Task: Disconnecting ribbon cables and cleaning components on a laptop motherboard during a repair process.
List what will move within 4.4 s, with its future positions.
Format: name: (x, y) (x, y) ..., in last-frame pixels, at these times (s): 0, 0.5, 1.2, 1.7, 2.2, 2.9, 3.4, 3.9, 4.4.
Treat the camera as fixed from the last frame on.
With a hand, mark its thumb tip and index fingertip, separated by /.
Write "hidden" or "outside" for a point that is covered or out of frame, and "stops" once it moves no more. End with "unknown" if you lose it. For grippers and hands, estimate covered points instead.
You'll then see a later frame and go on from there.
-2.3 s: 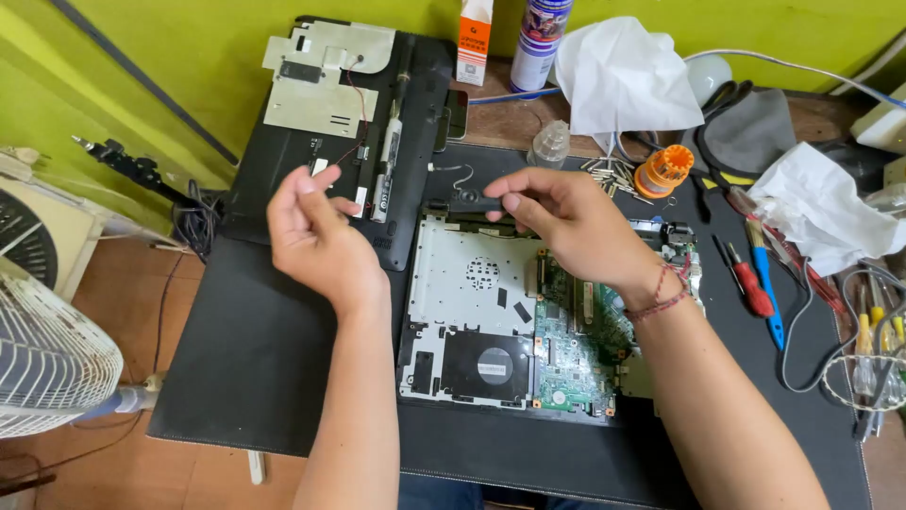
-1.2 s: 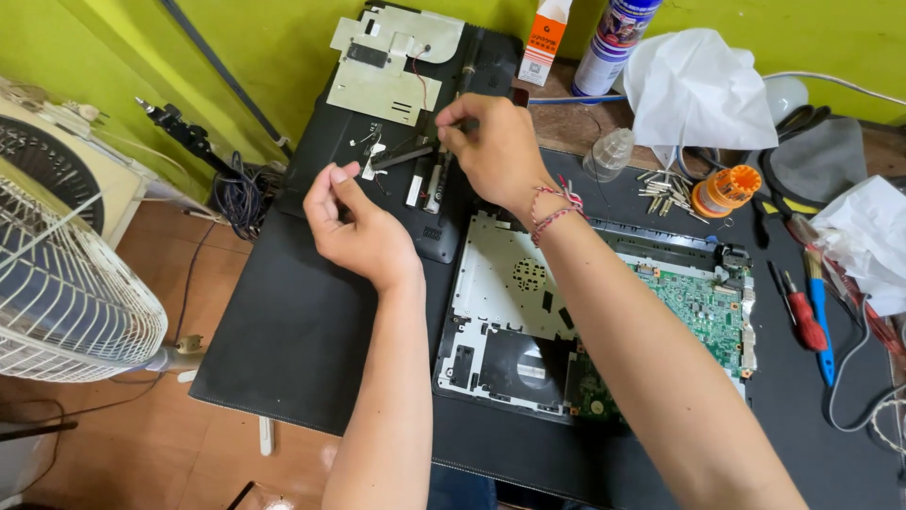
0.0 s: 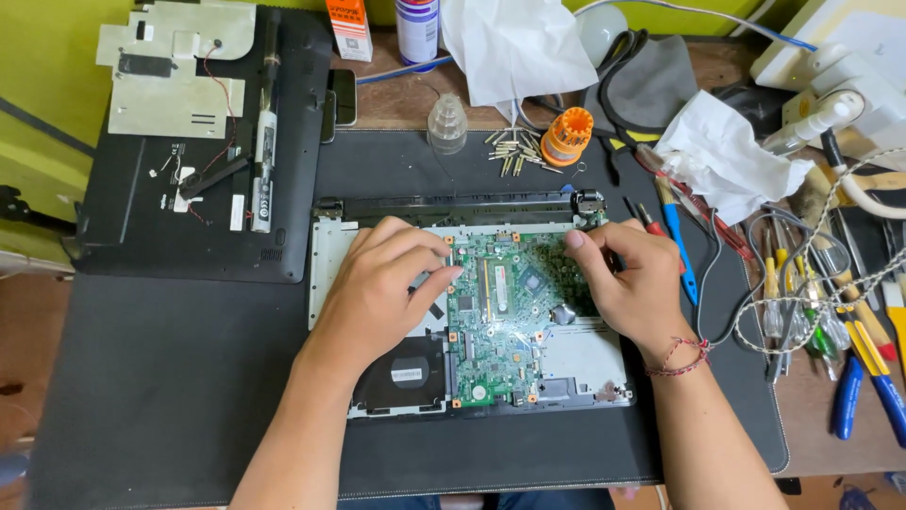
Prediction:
left hand: (456, 271)/(443, 279) (498, 329)/(488, 259) (457, 294)/(441, 237) (398, 240)/(410, 214) (431, 264)/(418, 271) (482, 321)/(492, 262) (478, 321)/(486, 257) (473, 313)/(484, 258) (465, 306)/(482, 261)
right hand: (569, 233)/(576, 264) (520, 305)/(520, 258) (546, 268)/(529, 261) (610, 224)/(595, 219) (631, 250)/(608, 265) (599, 232)/(587, 214) (595, 213)/(603, 229) (611, 228)/(572, 212) (625, 239)/(609, 233)

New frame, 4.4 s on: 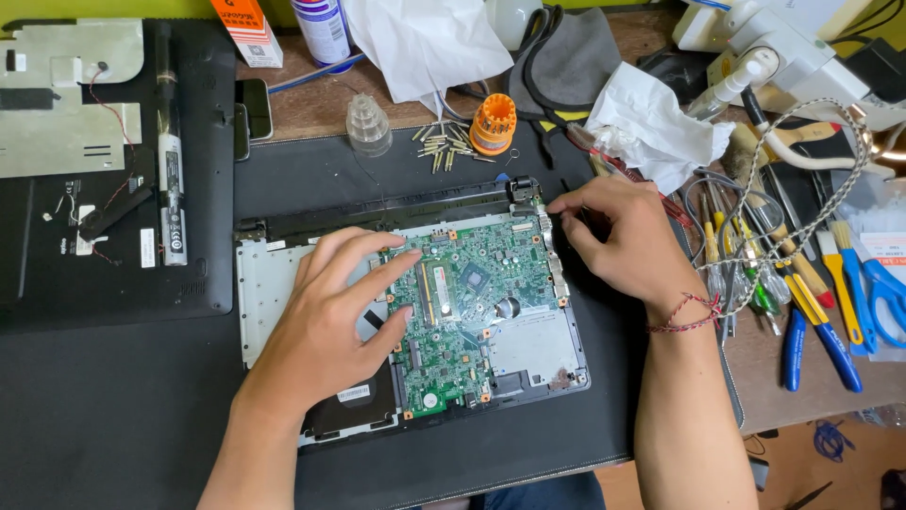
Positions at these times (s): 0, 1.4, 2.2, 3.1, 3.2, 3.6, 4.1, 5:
crumpled white tissue: (653, 130) (653, 130) (653, 130) (653, 130) (653, 130) (653, 130) (653, 130) (387, 234)
left hand: (408, 310)/(420, 261) (411, 312)/(418, 262) (396, 300)/(394, 262) (435, 340)/(418, 256) (432, 326)/(411, 247) (414, 295)/(399, 246) (408, 279)/(406, 247) (436, 298)/(431, 258)
right hand: (568, 219)/(552, 215) (549, 218)/(518, 193) (517, 244)/(499, 230) (504, 259)/(505, 244) (513, 237)/(527, 251) (530, 216)/(538, 232) (677, 162)/(694, 146) (436, 315)/(415, 320)

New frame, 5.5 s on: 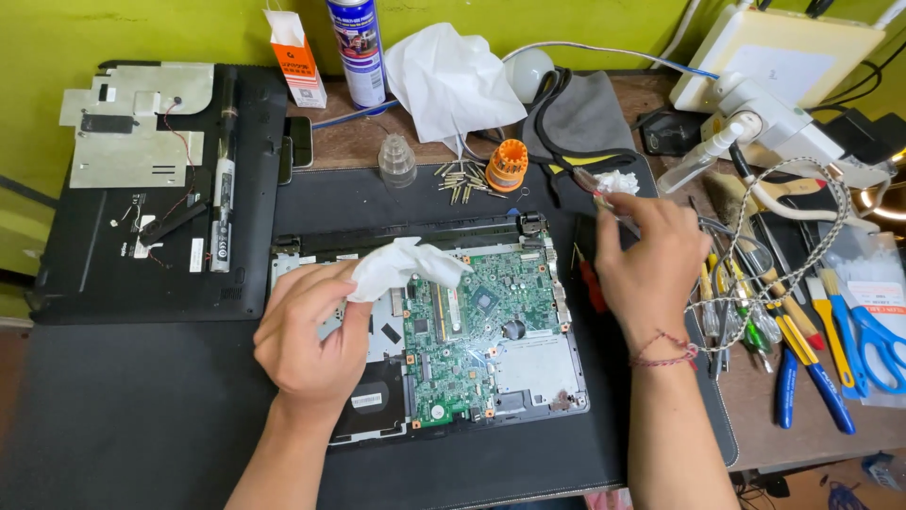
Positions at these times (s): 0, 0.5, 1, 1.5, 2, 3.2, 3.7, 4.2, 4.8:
crumpled white tissue: (403, 265) (369, 248) (385, 230) (518, 268) (544, 273) (514, 311) (557, 332) (531, 316) (514, 315)
metal tweezers: hidden hidden (668, 218) hidden hidden (574, 271) (589, 254) (576, 229) hidden
left hand: (366, 276)/(359, 284) (324, 266)/(328, 274) (364, 272)/(352, 273) (498, 276)/(493, 264) (437, 223)/(449, 224) (524, 279)/(521, 262) (536, 312)/(551, 279) (494, 267)/(487, 260) (493, 267)/(485, 259)
right hand: (607, 215)/(610, 203) (623, 229)/(634, 225) (648, 196)/(663, 188) (487, 301)/(510, 222) (530, 254)/(507, 240) (534, 273)/(520, 282) (564, 266)/(558, 283) (571, 247)/(562, 223) (522, 269)/(504, 248)

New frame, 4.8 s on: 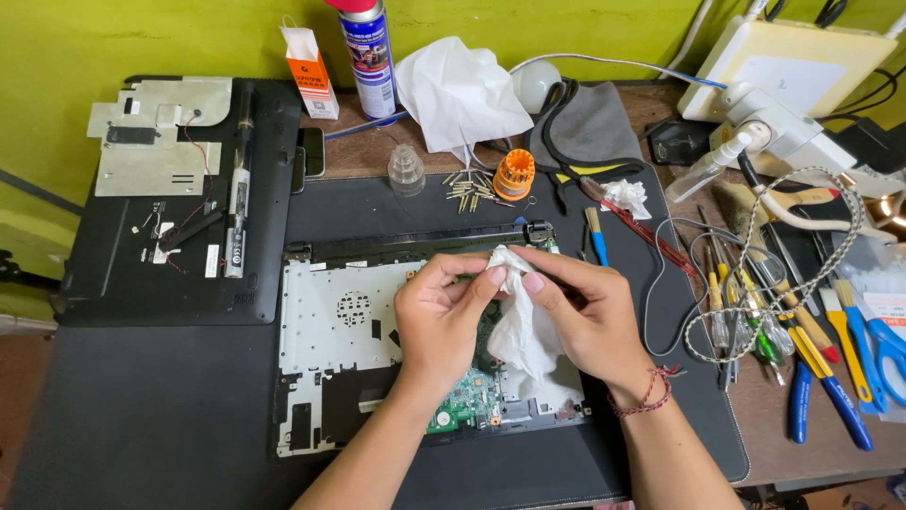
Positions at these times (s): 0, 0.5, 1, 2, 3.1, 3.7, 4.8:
crumpled white tissue: (521, 320) (519, 315) (555, 334) (543, 293) (543, 280) (508, 296) (509, 300)
metal tweezers: hidden hidden hidden (608, 268) (587, 275) hidden hidden
left hand: (500, 272)/(492, 264) (494, 273)/(485, 265) (506, 286)/(502, 262) (496, 274)/(488, 252) (475, 266)/(473, 250) (476, 343)/(472, 278) (477, 344)/(473, 276)
right hand: (529, 275)/(512, 253) (529, 271)/(511, 254) (546, 276)/(519, 273) (619, 276)/(590, 259) (553, 271)/(537, 268) (517, 285)/(505, 284) (518, 293)/(507, 286)

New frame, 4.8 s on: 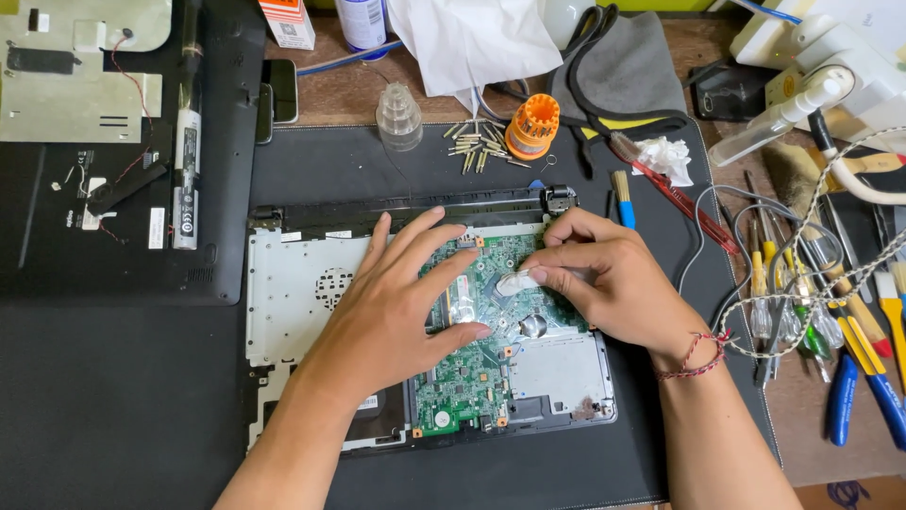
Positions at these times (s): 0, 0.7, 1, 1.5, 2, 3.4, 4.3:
right hand: (533, 274)/(519, 264) (536, 274)/(521, 266) (538, 274)/(522, 266) (540, 270)/(525, 264) (551, 262)/(538, 253) (528, 284)/(515, 279) (531, 280)/(520, 274)

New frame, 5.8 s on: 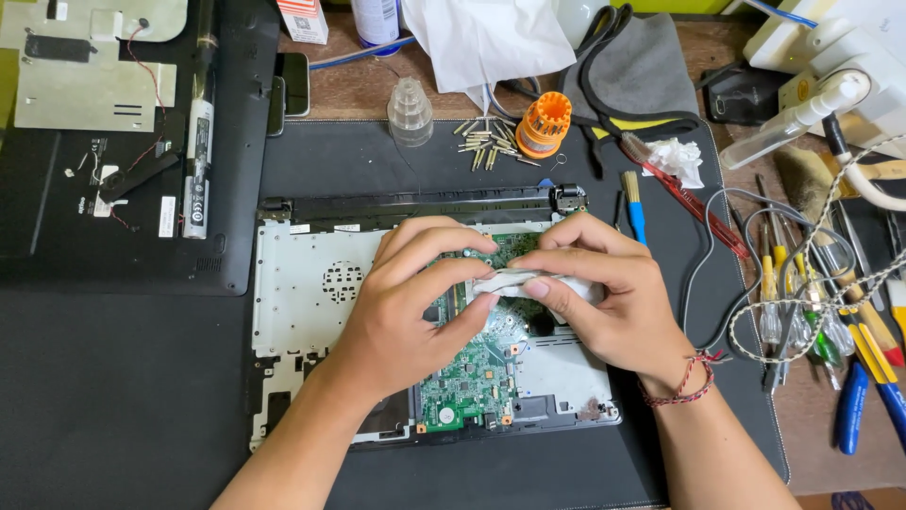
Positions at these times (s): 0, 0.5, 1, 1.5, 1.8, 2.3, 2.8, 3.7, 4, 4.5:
crumpled white tissue: (521, 285) (520, 286) (525, 278) (522, 284) (526, 285) (530, 294) (529, 294) (553, 316) (549, 316) (525, 291)
left hand: (493, 289)/(487, 280) (480, 278)/(488, 278) (498, 293)/(475, 281) (488, 279)/(481, 277) (487, 283)/(484, 279) (488, 293)/(494, 290) (487, 291)/(489, 288) (485, 278)/(502, 294) (490, 277)/(485, 287) (490, 285)/(485, 277)
right hand: (529, 282)/(514, 264) (535, 278)/(519, 261) (541, 266)/(529, 256) (533, 275)/(518, 259) (546, 272)/(529, 253) (549, 284)/(529, 266) (546, 287)/(528, 274) (541, 281)/(529, 286) (535, 279)/(522, 286) (533, 285)/(516, 263)

